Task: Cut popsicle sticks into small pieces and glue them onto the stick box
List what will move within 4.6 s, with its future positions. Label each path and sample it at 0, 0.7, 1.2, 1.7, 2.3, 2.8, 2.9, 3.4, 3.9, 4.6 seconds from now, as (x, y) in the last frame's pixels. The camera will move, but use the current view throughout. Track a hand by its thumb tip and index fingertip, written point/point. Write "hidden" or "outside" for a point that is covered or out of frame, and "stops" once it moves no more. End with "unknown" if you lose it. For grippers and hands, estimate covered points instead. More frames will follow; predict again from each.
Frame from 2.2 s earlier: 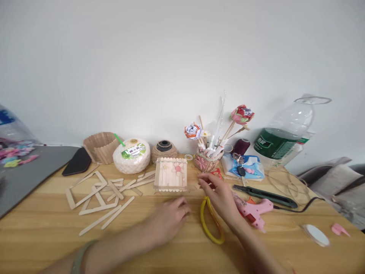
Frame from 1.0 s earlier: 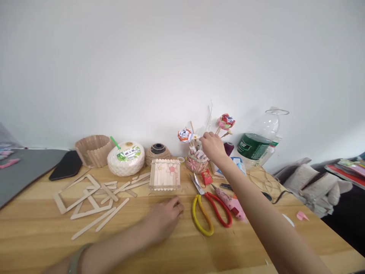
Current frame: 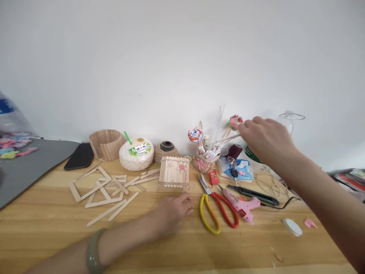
white marker with green tip: (229, 139) (202, 177) (231, 191) (264, 164) (206, 163) (197, 166) (197, 168) (196, 171) stops
popsicle stick box with pink flower: (175, 173) (175, 173) (175, 173) (175, 173) (174, 173) (171, 176) stops
left hand: (190, 209)/(193, 210) (204, 196)/(200, 209) (219, 205)/(197, 239) (166, 177)/(159, 197) (169, 143)/(170, 154) (169, 147)/(168, 158) stops
right hand: (248, 133)/(239, 138) (209, 191)/(204, 184) (213, 176)/(215, 207) (278, 138)/(265, 162) (185, 153)/(192, 160) (175, 158)/(182, 166) (175, 159)/(182, 167) stops

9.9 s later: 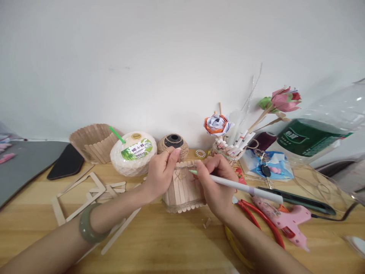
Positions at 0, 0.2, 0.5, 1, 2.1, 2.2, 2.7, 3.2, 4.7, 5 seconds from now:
white marker with green tip: (236, 185) (248, 170) (258, 175) (247, 211) (243, 226) (247, 224) (240, 218) (242, 219) (261, 214) (271, 210)
popsicle stick box with pink flower: (182, 189) (185, 189) (186, 189) (189, 190) (186, 199) (186, 197) (187, 193) (187, 193) (193, 188) (202, 186)
left hand: (177, 149)/(176, 164) (178, 151)/(177, 167) (178, 152)/(176, 167) (178, 157)/(177, 170) (192, 162)/(184, 177) (189, 161)/(183, 177) (183, 160)/(178, 175) (183, 160)/(179, 175) (181, 162)/(180, 175) (193, 196)/(188, 192)
right hand: (198, 162)/(210, 177) (213, 150)/(221, 169) (223, 154)/(230, 172) (211, 182)/(219, 192) (209, 190)/(218, 205) (213, 190)/(221, 204) (206, 188)/(216, 201) (208, 190)/(217, 202) (225, 180)/(234, 189) (233, 176)/(238, 188)

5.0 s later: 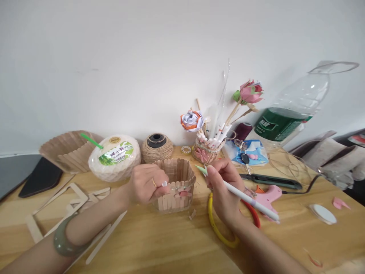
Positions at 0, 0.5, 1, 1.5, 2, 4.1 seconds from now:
white marker with green tip: (238, 193) (231, 188) (225, 188) (221, 191) (228, 189) hidden
small white marker cap: (164, 183) (170, 171) (176, 165) (181, 176) (183, 181) hidden
left hand: (169, 191)/(167, 189) (179, 173)/(181, 168) (177, 168)/(183, 162) (179, 176)/(190, 173) (183, 183)/(193, 178) (191, 272)/(218, 251)
right hand: (207, 167)/(212, 178) (206, 168)/(204, 176) (203, 172)/(204, 183) (197, 176)/(200, 189) (203, 171)/(205, 187) (272, 169)/(269, 174)

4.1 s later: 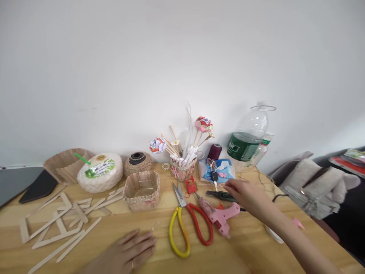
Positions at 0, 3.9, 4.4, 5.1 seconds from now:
popsicle stick box with pink flower: (142, 191) (189, 196) stops
pink hot glue gun: (220, 215) (218, 190) (220, 189) (216, 190)
left hand: (138, 271)/(161, 252) (181, 193)/(179, 192) stops
right hand: (226, 185)/(226, 190) (206, 199)/(211, 197) (209, 197)/(215, 198) (208, 200)/(212, 195)

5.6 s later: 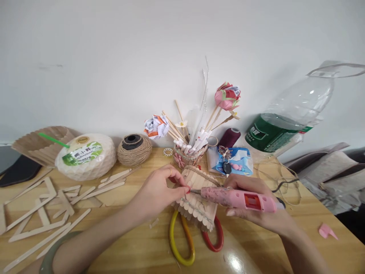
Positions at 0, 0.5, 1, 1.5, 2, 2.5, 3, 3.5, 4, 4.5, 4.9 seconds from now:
pink hot glue gun: (240, 199) (239, 201) (239, 202) (239, 203) (238, 203) (238, 202) (239, 202) (242, 201) (257, 190) stops
left hand: (188, 188)/(185, 190) (187, 187)/(185, 189) (187, 187)/(184, 189) (188, 187)/(185, 189) (188, 187)/(185, 189) (188, 187)/(184, 189) (188, 187)/(184, 190) (188, 187)/(185, 188) (181, 187)/(190, 190) (180, 191)/(191, 195) (178, 193)/(188, 193)
right hand: (224, 212)/(231, 202) (220, 210)/(229, 203) (221, 212)/(231, 203) (221, 212)/(230, 203) (220, 211)/(230, 203) (220, 210)/(230, 203) (220, 209)/(231, 203) (221, 206)/(234, 203) (248, 204)/(241, 193) (249, 202)/(238, 189) (246, 202)/(237, 190)

